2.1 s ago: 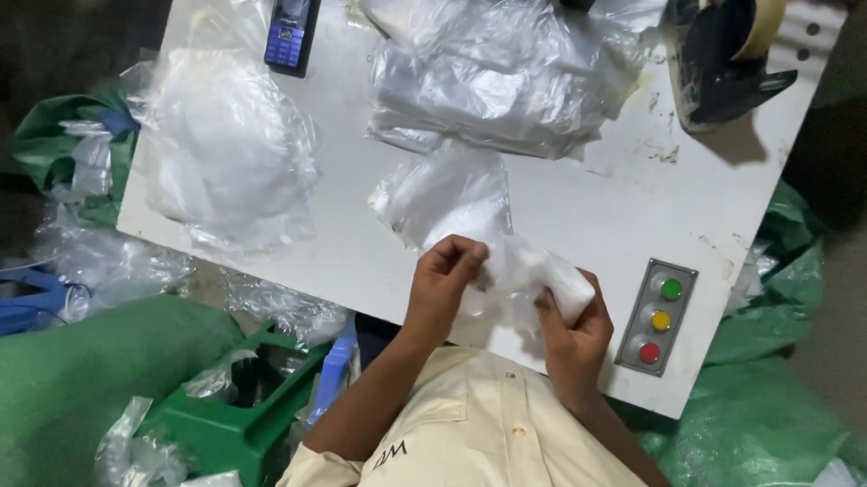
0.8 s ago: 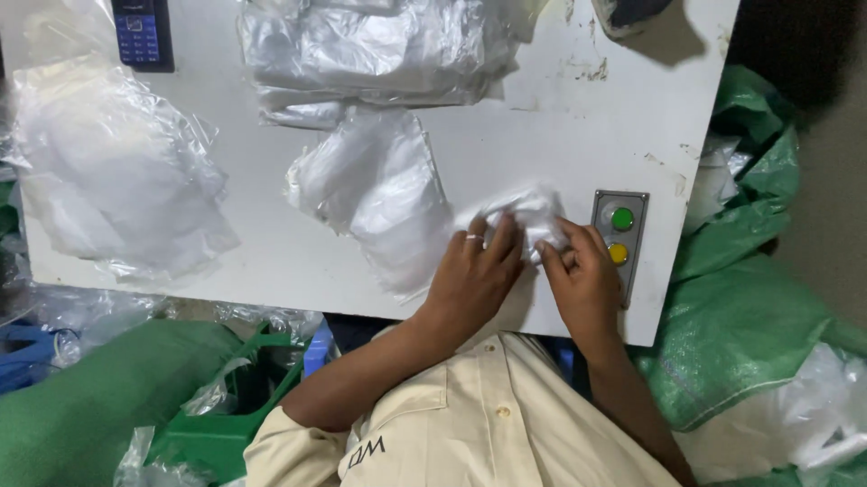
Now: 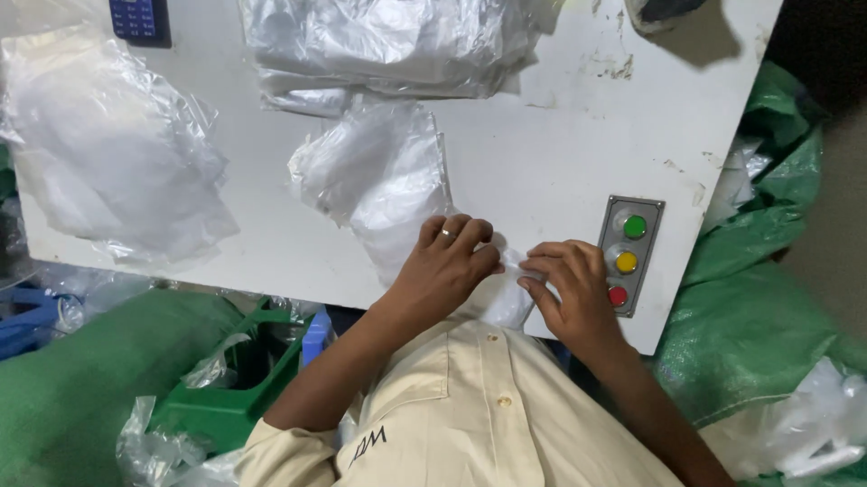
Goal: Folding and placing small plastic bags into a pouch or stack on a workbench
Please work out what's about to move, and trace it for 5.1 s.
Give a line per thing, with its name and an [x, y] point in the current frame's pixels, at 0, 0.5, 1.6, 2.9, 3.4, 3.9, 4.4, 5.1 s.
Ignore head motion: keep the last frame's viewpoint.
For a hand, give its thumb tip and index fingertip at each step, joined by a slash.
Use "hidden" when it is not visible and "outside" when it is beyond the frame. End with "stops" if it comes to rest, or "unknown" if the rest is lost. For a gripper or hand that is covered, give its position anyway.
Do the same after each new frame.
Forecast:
folded bundle of clear plastic bags: [505, 287] [503, 290] [512, 206] [578, 227] stops
small stack of clear plastic bags: [379, 183] [379, 183] [379, 183] [376, 187] [445, 340] [477, 267] [494, 233] [488, 231]
left hand: [502, 267]/[487, 255] [496, 266]/[481, 258] [518, 237]/[507, 251] [359, 204]/[311, 208] [409, 360]/[420, 347] [413, 279]/[402, 252] [271, 247]/[274, 248] [252, 217]/[244, 228]
right hand: [519, 283]/[522, 266] [514, 269]/[521, 264] [693, 75]/[684, 110] [410, 242]/[445, 198] [490, 370]/[476, 338] [478, 286]/[480, 283] [446, 274]/[453, 251] [452, 262]/[474, 231]

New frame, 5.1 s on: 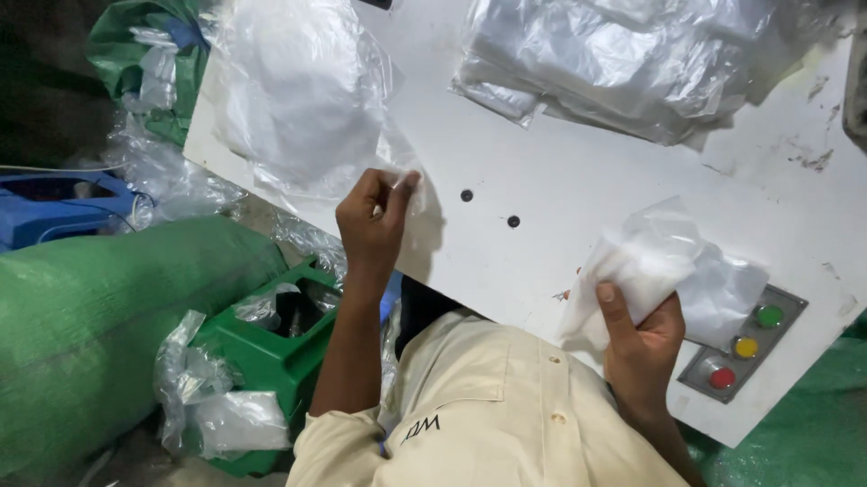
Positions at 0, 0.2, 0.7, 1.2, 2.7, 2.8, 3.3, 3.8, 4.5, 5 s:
small stack of clear plastic bags: [637, 268] [581, 282] [574, 271] [602, 274] [601, 285] [602, 294] [596, 289] [580, 304] [626, 268] [611, 258]
single clear plastic pouch: [396, 162] [494, 216] [547, 240] [580, 255] [594, 283] [595, 292] [589, 286] [574, 302] [609, 263] [598, 253]
left hand: [419, 182]/[406, 189] [512, 237]/[498, 235] [571, 230]/[570, 243] [596, 250]/[586, 241] [591, 274]/[587, 261] [585, 293]/[587, 268] [579, 274]/[589, 265] [571, 280]/[565, 270] [569, 279]/[566, 285] [587, 279]/[581, 285]
right hand: [601, 286]/[623, 264] [563, 298]/[580, 273] [571, 286]/[575, 269] [611, 292]/[614, 242] [578, 308]/[634, 254] [582, 308]/[632, 246] [584, 305]/[630, 256] [592, 294]/[596, 283] outside outside

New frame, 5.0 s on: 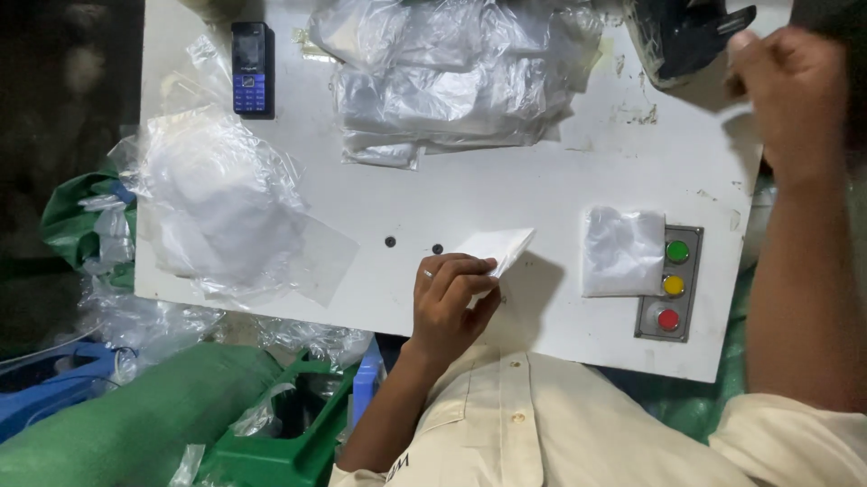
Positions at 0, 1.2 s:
small stack of clear plastic bags: [496, 253] [564, 266]
single clear plastic pouch: [496, 253] [564, 266]
left hand: [498, 277]/[491, 284] [545, 271]/[528, 271]
right hand: [746, 27]/[745, 63] [559, 272]/[577, 245]

